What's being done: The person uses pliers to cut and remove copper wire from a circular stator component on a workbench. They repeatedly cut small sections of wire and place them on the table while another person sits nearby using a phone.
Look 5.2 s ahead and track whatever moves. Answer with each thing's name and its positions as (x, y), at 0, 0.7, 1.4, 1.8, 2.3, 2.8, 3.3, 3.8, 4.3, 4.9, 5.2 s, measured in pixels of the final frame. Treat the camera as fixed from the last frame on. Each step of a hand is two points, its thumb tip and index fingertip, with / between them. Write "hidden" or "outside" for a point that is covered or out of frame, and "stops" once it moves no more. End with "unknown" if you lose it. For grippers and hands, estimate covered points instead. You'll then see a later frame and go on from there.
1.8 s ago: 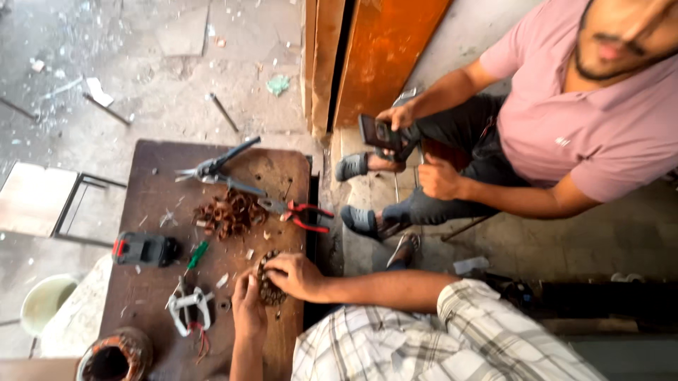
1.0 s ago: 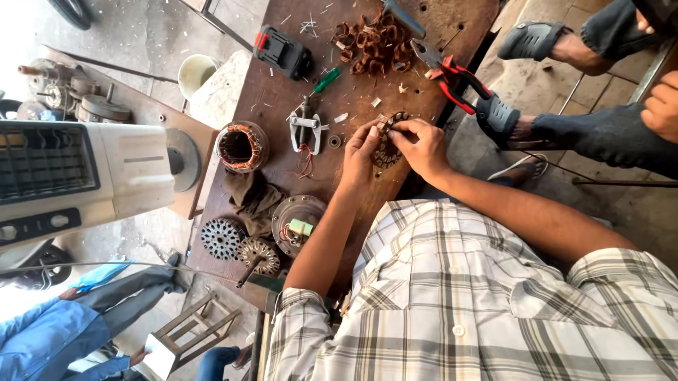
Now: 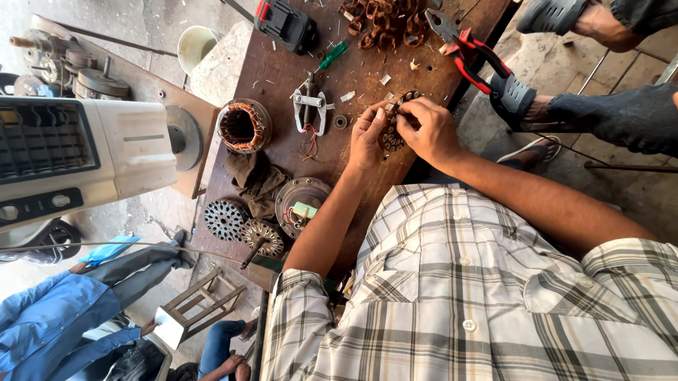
round slotted metal stator: (395, 127) (394, 127) (395, 127) (396, 125) (393, 122) (383, 132) (382, 127) (384, 134) (385, 135) (391, 122) (379, 138)
left hand: (380, 112)/(389, 103) (382, 111)/(388, 108) (384, 112)/(388, 110) (383, 113)/(388, 110) (374, 96)/(371, 83) (363, 113)/(369, 104) (359, 115)/(367, 109) (364, 117)/(370, 107) (359, 117)/(366, 119) (372, 114)/(381, 107) (369, 124)/(376, 117)
right hand: (399, 118)/(403, 109) (400, 115)/(407, 106) (401, 117)/(405, 111) (400, 116)/(405, 111) (399, 108)/(403, 103) (380, 118)/(382, 113) (379, 122)/(385, 124) (384, 113)/(389, 109) (375, 127)/(385, 97) (391, 119)/(395, 109) (385, 126)/(389, 120)

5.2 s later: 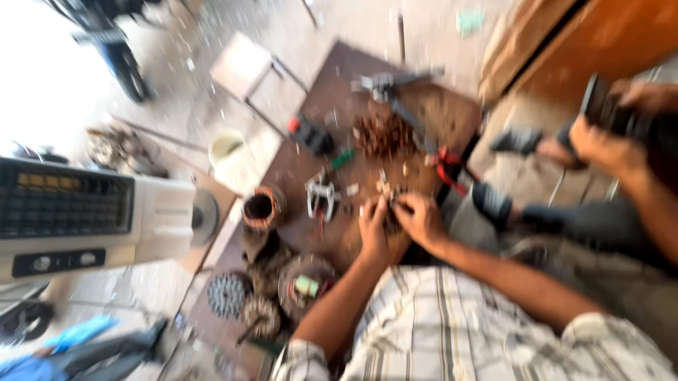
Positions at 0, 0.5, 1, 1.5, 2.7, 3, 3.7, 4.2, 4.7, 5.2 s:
round slotted metal stator: (390, 216) (395, 221) (389, 229) (395, 222) (399, 212) (399, 211) (399, 206) (400, 209) stops
left hand: (382, 204)/(388, 199) (384, 209)/(389, 205) (367, 201)/(368, 198) (385, 202)/(391, 199) (386, 199)/(394, 190) (387, 199)/(393, 192) (381, 198)/(374, 186) (389, 199)/(394, 189) (385, 198)/(391, 197) (391, 189)/(398, 189)
right hand: (395, 206)/(398, 202) (393, 215)/(393, 208) (394, 213)/(397, 205) (396, 207)/(398, 201) (400, 200)/(403, 194) (399, 202)/(401, 196) (403, 200)/(406, 192) stops

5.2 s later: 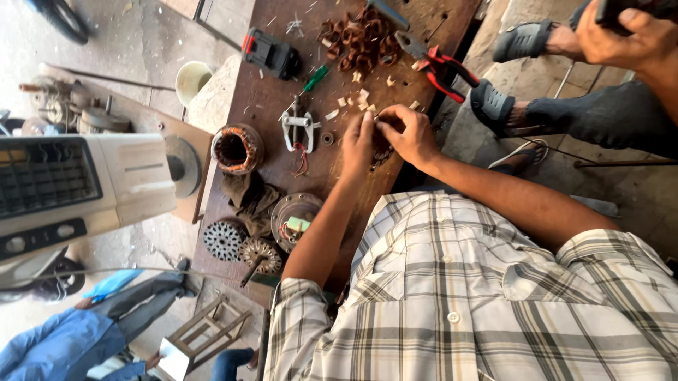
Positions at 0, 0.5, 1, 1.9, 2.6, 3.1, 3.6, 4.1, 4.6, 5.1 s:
left hand: (367, 114)/(376, 113) (363, 125)/(368, 116) (364, 126)/(367, 119) (365, 126)/(369, 117) (362, 120)/(368, 118) (362, 115)/(368, 120) (344, 107)/(356, 116) (362, 115)/(370, 123) (350, 121)/(347, 112) (365, 118)/(365, 112)

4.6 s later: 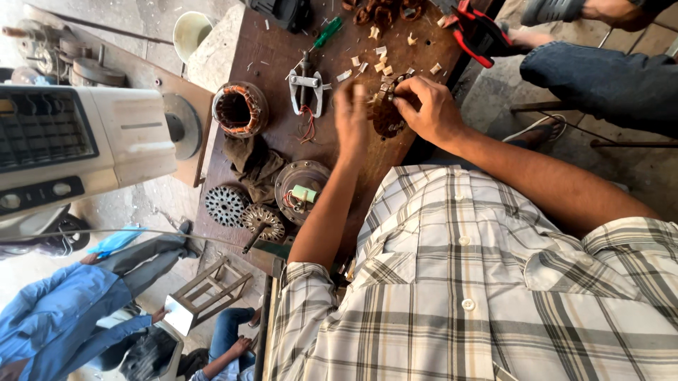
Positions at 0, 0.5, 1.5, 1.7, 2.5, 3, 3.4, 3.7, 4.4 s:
left hand: (358, 94)/(355, 83) (374, 91)/(375, 84) (356, 88)/(352, 81) (385, 91)/(386, 83) (363, 91)/(373, 88) (365, 93)/(369, 87) (375, 98)/(382, 91) (356, 90)/(357, 80) (374, 101)/(379, 84)
right hand: (397, 101)/(401, 91) (397, 101)/(401, 93) (394, 98)/(401, 87) (390, 98)/(395, 90) (385, 95)/(390, 87) (387, 101)/(393, 88) (394, 97)/(403, 86) (396, 94)/(400, 87) (388, 100)/(391, 92)

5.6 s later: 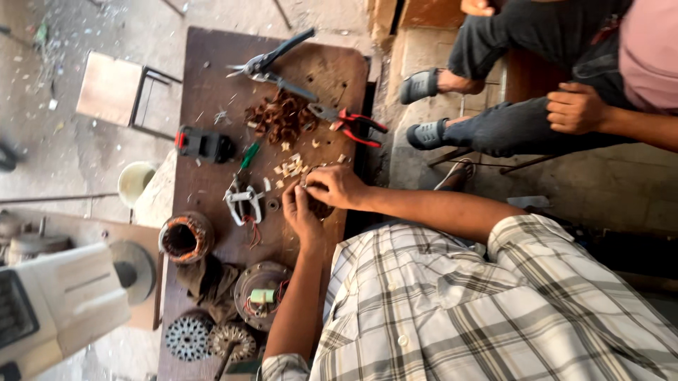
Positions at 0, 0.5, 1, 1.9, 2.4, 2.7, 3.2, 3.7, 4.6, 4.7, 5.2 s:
round slotted metal stator: (317, 198) (318, 202) (317, 204) (315, 216) (310, 197) (310, 196) (313, 194) (317, 195) (323, 177) (325, 176) (329, 178)
left hand: (294, 190)/(298, 182) (298, 197)/(301, 190) (285, 193)/(295, 190) (280, 203)/(261, 195) (293, 196)/(293, 186) (298, 195)/(300, 183) (297, 188)/(304, 182) (302, 191)/(306, 184) (303, 164)/(310, 154) (306, 170)/(313, 157) (302, 158)/(314, 154)
right hand: (306, 191)/(306, 184) (313, 192)/(321, 179) (311, 193)/(316, 182) (310, 205)/(317, 196) (315, 190)/(316, 182) (310, 189)/(310, 182) (312, 185)/(320, 174) (316, 186)/(320, 176) (318, 164)/(323, 155) (320, 164)/(326, 155) (330, 168)/(334, 161)

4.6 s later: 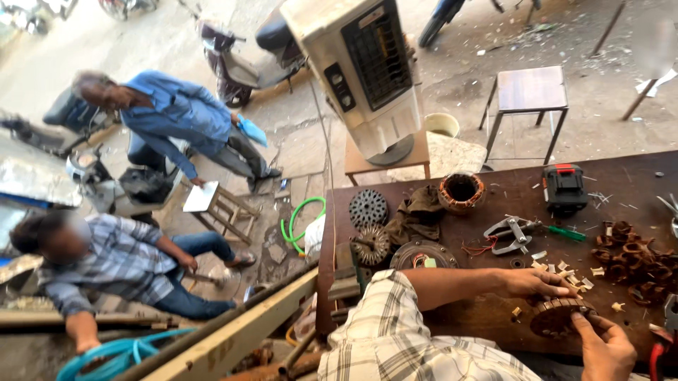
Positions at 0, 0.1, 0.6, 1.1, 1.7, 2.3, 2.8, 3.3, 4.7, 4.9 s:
round slotted metal stator: (558, 316) (561, 319) (558, 323) (538, 315) (527, 311) (519, 310) (536, 306) (531, 306) (541, 308) (541, 309)
left hand: (574, 294)/(585, 300) (569, 298)/(584, 304) (577, 291)/(579, 302) (538, 326)/(555, 299) (522, 289)/(535, 293) (518, 288)/(529, 291) (532, 283)/(543, 290) (524, 274)/(528, 278) (537, 286)/(539, 290) (538, 286)/(538, 292)
right hand: (577, 310)/(586, 315) (577, 313)/(588, 319) (578, 326)/(588, 330) (544, 311)/(550, 306) (542, 310)/(548, 310) (545, 312)/(551, 313) (554, 307)/(561, 309) stops

